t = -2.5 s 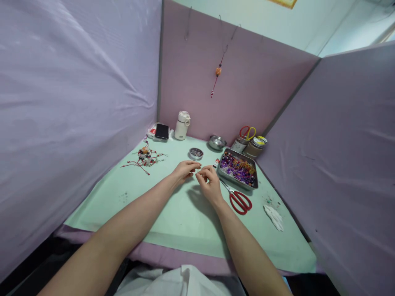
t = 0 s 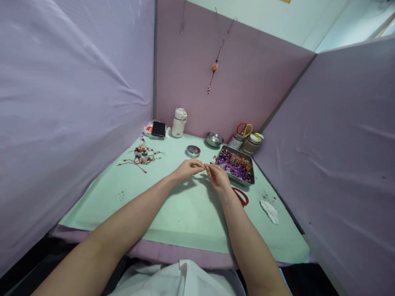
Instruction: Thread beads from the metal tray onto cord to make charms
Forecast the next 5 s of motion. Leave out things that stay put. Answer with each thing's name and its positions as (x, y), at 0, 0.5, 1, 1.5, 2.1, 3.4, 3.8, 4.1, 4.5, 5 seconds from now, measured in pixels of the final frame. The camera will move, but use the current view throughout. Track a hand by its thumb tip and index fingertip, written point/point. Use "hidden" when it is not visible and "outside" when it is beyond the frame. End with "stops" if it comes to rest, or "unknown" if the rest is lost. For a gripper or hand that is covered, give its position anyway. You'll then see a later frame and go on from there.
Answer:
left hand: (206, 169)/(206, 169) (203, 165)/(203, 165) (204, 167)/(205, 167) (202, 167)/(204, 166) (200, 162)/(201, 160) (198, 165)/(199, 165) (199, 165)/(200, 166) (202, 167)/(201, 169) (200, 161)/(200, 168) (199, 165)/(197, 167)
right hand: (209, 163)/(213, 165) (210, 163)/(212, 164) (207, 164)/(206, 165) (202, 166)/(203, 168) (203, 166)/(203, 169) (207, 164)/(207, 168) (209, 164)/(210, 167) (211, 163)/(213, 166) (209, 164)/(212, 167) (205, 165)/(209, 165)

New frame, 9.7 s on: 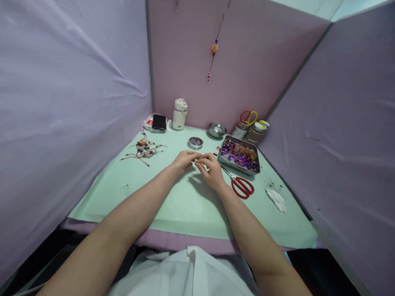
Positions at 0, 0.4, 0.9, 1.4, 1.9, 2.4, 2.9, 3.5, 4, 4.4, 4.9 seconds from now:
thin beaded cord: (196, 162) (201, 159) (203, 159) (205, 159) (207, 161) (208, 160) (207, 158) stops
right hand: (197, 164)/(195, 164) (203, 161)/(201, 165) (205, 160)/(203, 164) (206, 155)/(205, 162) (212, 153)/(212, 153) (218, 150)/(219, 151) (208, 156)/(211, 156) (209, 154)/(208, 155) (207, 156)/(208, 156) stops

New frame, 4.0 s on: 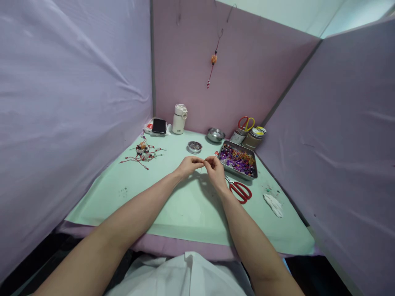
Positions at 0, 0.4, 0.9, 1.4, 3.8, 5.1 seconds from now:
left hand: (205, 165)/(206, 163) (205, 162)/(207, 161) (202, 159)/(204, 158) (202, 157)/(202, 158) (201, 164)/(198, 167) (192, 160)/(192, 166)
right hand: (205, 161)/(206, 161) (204, 161)/(205, 162) (206, 161)/(206, 163) (205, 161)/(206, 163) (208, 161)/(210, 163) (211, 170)/(210, 173)

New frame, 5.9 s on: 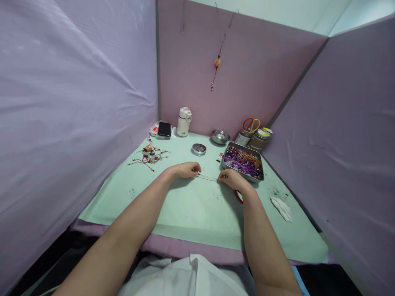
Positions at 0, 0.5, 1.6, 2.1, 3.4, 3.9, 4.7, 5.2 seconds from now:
left hand: (195, 176)/(201, 173) (188, 172)/(192, 170) (212, 167)/(213, 164) (210, 169)/(210, 171) (210, 171)/(211, 172) (210, 170)/(211, 172) (207, 164)/(207, 166) (207, 164)/(208, 165)
right hand: (220, 180)/(219, 182) (221, 180)/(219, 182) (216, 168)/(215, 170) (214, 170)/(213, 172) (232, 149)/(230, 149) unknown

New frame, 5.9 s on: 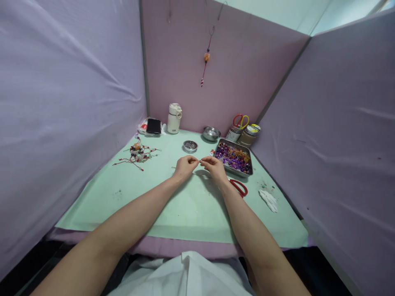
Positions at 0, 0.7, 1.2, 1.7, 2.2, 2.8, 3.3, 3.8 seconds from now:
small dark bead: (201, 161) (200, 162) (200, 161) (199, 162) (199, 162) (196, 161) (191, 167) hidden
right hand: (202, 161)/(202, 161) (201, 162)/(202, 161) (200, 162)/(202, 158) (200, 163)/(201, 157) (202, 162)/(201, 164) (209, 159)/(209, 161) (212, 157)/(211, 159) (212, 160)/(209, 155)

